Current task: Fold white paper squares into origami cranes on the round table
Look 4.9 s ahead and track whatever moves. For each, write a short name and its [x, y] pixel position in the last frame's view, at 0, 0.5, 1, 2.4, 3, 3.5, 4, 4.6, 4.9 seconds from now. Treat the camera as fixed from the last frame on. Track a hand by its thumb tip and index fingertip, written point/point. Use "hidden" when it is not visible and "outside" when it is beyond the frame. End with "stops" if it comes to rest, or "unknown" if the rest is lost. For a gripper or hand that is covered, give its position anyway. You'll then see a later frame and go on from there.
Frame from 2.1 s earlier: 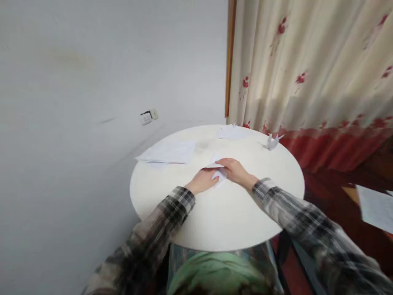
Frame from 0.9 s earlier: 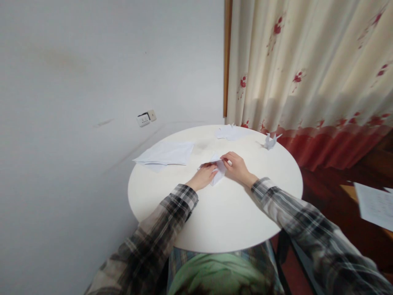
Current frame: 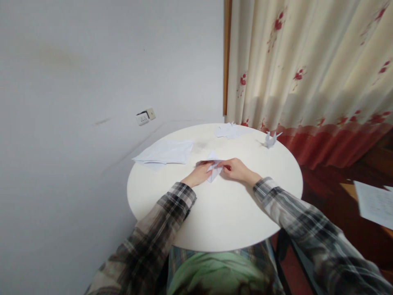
left hand: [212, 170]/[216, 163] [213, 172]/[217, 165] [213, 174]/[217, 167] [216, 177]/[216, 166] [216, 178]/[217, 167] [217, 177]/[217, 168] [218, 178]/[219, 168] [216, 171]/[218, 165] [216, 171]/[217, 166]
right hand: [226, 169]/[217, 168] [220, 176]/[217, 173] [219, 173]/[218, 174] [218, 174]/[218, 175] [222, 168]/[217, 164] [218, 171]/[223, 164] [218, 171]/[222, 165] [218, 171]/[223, 168] [217, 172]/[224, 173]

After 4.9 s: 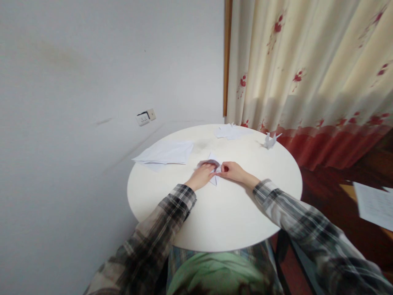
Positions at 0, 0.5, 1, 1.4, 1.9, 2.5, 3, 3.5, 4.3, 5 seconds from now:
left hand: [216, 172]/[217, 167] [216, 173]/[217, 167] [216, 173]/[217, 167] [216, 173]/[218, 168] [216, 172]/[219, 172] [220, 171]/[221, 171] [220, 170]/[220, 174] [220, 169]/[220, 175] [220, 167]/[222, 171] [220, 167]/[222, 169]

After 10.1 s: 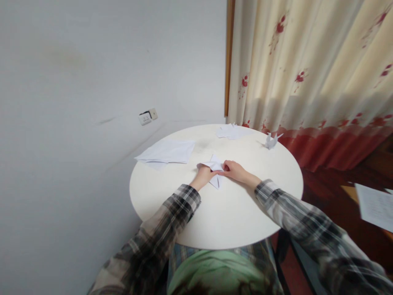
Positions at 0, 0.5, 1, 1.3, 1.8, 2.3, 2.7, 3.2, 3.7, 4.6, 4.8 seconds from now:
left hand: [218, 172]/[218, 168] [218, 172]/[219, 168] [220, 170]/[218, 169] [221, 168]/[218, 171] [221, 163]/[221, 169] [221, 163]/[222, 162] [220, 160]/[220, 164] [221, 165]/[211, 145] [218, 165]/[216, 159] [221, 168]/[222, 165] [222, 174]/[224, 172]
right hand: [219, 174]/[224, 171] [220, 174]/[224, 171] [220, 173]/[223, 170] [221, 173]/[224, 171] [221, 173]/[225, 171] [220, 173]/[224, 170] [220, 172]/[223, 170] [222, 174]/[224, 171] [221, 174]/[224, 171] [221, 172]/[218, 163] [221, 172]/[219, 161]

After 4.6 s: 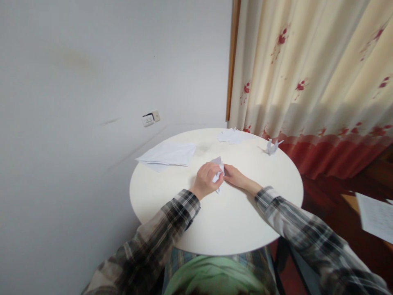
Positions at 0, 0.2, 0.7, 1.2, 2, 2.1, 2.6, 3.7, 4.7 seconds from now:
left hand: [221, 173]/[222, 170] [221, 179]/[224, 178] [220, 180]/[225, 180] [222, 181]/[226, 181] [222, 180]/[223, 181] [222, 180]/[223, 181] [221, 178]/[224, 178] [221, 180]/[226, 179] [219, 184]/[229, 184]
right hand: [220, 177]/[218, 168] [221, 177]/[219, 166] [222, 179]/[220, 169] [222, 174]/[222, 168] [225, 173]/[222, 170] [225, 173]/[221, 172] [225, 168]/[222, 170] stops

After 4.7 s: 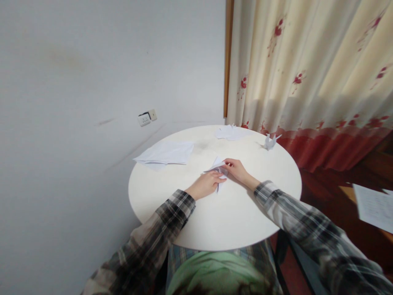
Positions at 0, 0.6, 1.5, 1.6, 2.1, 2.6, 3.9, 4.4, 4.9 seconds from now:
partly folded white origami paper: [217, 170] [216, 176] [211, 180] [211, 180] [213, 184] [213, 180] [213, 164] stops
left hand: [216, 181]/[227, 181] [219, 168]/[215, 159] [213, 162]/[215, 166] [213, 162]/[215, 165] [213, 162]/[212, 166] [213, 163]/[211, 167] [220, 178]/[223, 176] stops
right hand: [222, 165]/[222, 169] [220, 167]/[219, 170] [215, 175]/[218, 178] [214, 175]/[218, 179] [217, 172]/[225, 177] [217, 169]/[221, 175] [222, 169]/[222, 172] [227, 165]/[221, 166] [228, 164]/[223, 166]

